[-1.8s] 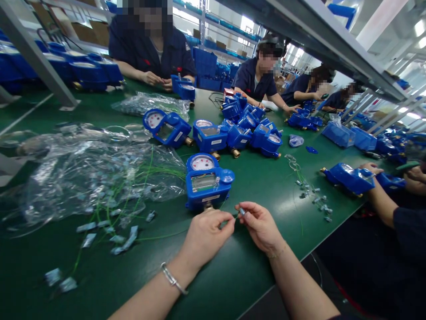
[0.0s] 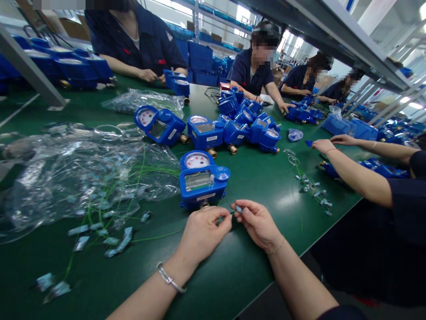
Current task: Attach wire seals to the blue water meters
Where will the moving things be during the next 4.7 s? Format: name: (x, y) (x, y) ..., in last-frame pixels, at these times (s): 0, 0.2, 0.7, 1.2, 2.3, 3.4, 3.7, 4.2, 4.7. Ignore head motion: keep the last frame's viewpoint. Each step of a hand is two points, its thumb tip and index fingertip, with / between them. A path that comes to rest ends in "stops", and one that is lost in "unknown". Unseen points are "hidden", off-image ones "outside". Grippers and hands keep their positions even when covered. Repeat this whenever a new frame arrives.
left hand: (229, 217)/(234, 221) (230, 216)/(234, 220) (230, 217)/(234, 221) (228, 217)/(233, 221) (237, 211)/(238, 209) (236, 214)/(239, 217) (235, 214)/(239, 221) (234, 214)/(239, 218) (231, 217)/(231, 212)
right hand: (242, 211)/(237, 204) (244, 210)/(238, 203) (243, 211)/(237, 204) (240, 214)/(235, 206) (241, 221)/(247, 200) (239, 223)/(233, 218) (239, 217)/(233, 229) (239, 217)/(232, 225) (241, 216)/(239, 226)

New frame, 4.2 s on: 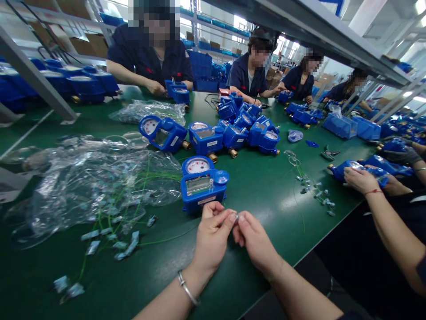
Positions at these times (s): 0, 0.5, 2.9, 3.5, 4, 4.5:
light blue wire seal: (237, 217) (238, 217) (226, 219) (223, 217) (234, 170) (234, 170)
left hand: (235, 216)/(240, 220) (232, 219)/(232, 214) unknown
right hand: (240, 219)/(234, 227) (242, 218)/(240, 228) (229, 216)/(228, 227) (226, 216)/(229, 223) (233, 213)/(239, 225) (174, 269)/(165, 269)

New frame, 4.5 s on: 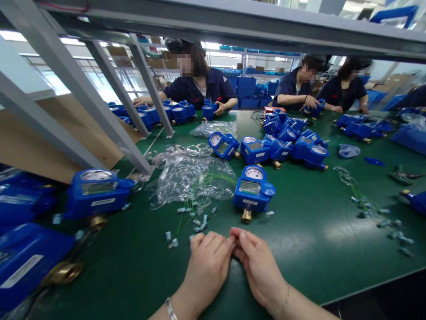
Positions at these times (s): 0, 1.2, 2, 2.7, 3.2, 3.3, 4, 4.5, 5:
blue water meter: (253, 189) (269, 195) (266, 188) stops
light blue wire seal: hidden hidden (312, 217) hidden hidden hidden (297, 237) (298, 227) (295, 224)
left hand: (230, 247)/(236, 246) (269, 213)/(266, 201) (264, 202)/(269, 186) (264, 207)/(268, 194) (272, 219)/(275, 211) (279, 225)/(278, 221) (268, 235)/(268, 245) (280, 220)/(278, 225) (281, 223)/(282, 226)
right hand: (241, 236)/(232, 236) (308, 195)/(301, 189) (303, 212)/(303, 214) (296, 208)/(299, 213) (293, 207)/(296, 211) (290, 207)/(293, 212) (299, 231)/(296, 226) (297, 231)/(301, 221) (301, 224)/(302, 214)

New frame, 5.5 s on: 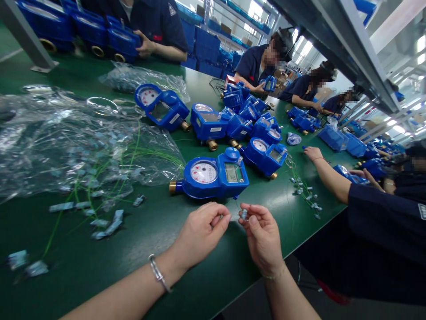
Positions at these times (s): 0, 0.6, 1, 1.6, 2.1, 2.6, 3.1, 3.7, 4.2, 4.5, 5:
light blue wire seal: (244, 214) (245, 214) (242, 215) (236, 217) (236, 219) (236, 217) (236, 219) (235, 217) (235, 219) (235, 220) (233, 222)
left hand: (229, 218)/(229, 220) (230, 219)/(230, 221) (232, 221)/(230, 226) (233, 218)/(233, 214) (236, 216)/(239, 218) (234, 214)/(238, 220) (235, 216)/(238, 225) (234, 215)/(238, 220) (230, 215)/(231, 216) (235, 215)/(235, 231) (235, 210)/(234, 228)
right hand: (252, 218)/(252, 210) (252, 218)/(252, 211) (248, 221)/(249, 212) (241, 225)/(254, 202) (239, 229)/(234, 222) (238, 224)/(232, 222) (237, 223)/(229, 236) (237, 222)/(228, 224) (239, 219)/(233, 233) (235, 229)/(232, 237) (234, 228)/(230, 234)

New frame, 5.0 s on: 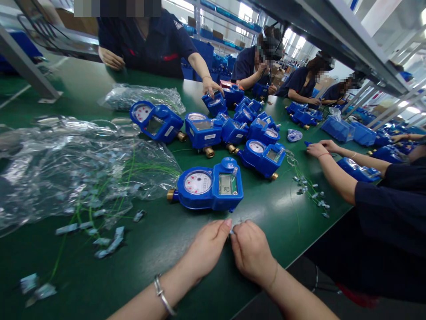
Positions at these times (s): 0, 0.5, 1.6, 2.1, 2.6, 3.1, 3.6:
blue water meter: (209, 186) (209, 186) (209, 186) (209, 186) (209, 186) (212, 189) (228, 220)
light blue wire seal: (231, 231) (230, 229) (229, 222) (229, 220) (229, 221) (225, 223) hidden
left hand: (232, 219)/(233, 237) (231, 219)/(233, 233) (234, 214)/(231, 227) (230, 214)/(231, 225) (225, 212)/(227, 231) (194, 162)/(202, 165) (208, 233)/(210, 212)
right hand: (233, 237)/(230, 243) (232, 229)/(229, 239) (232, 226)/(231, 232) (231, 218)/(231, 228) (241, 212)/(238, 218) (251, 230)/(243, 221) (231, 234)/(222, 222)

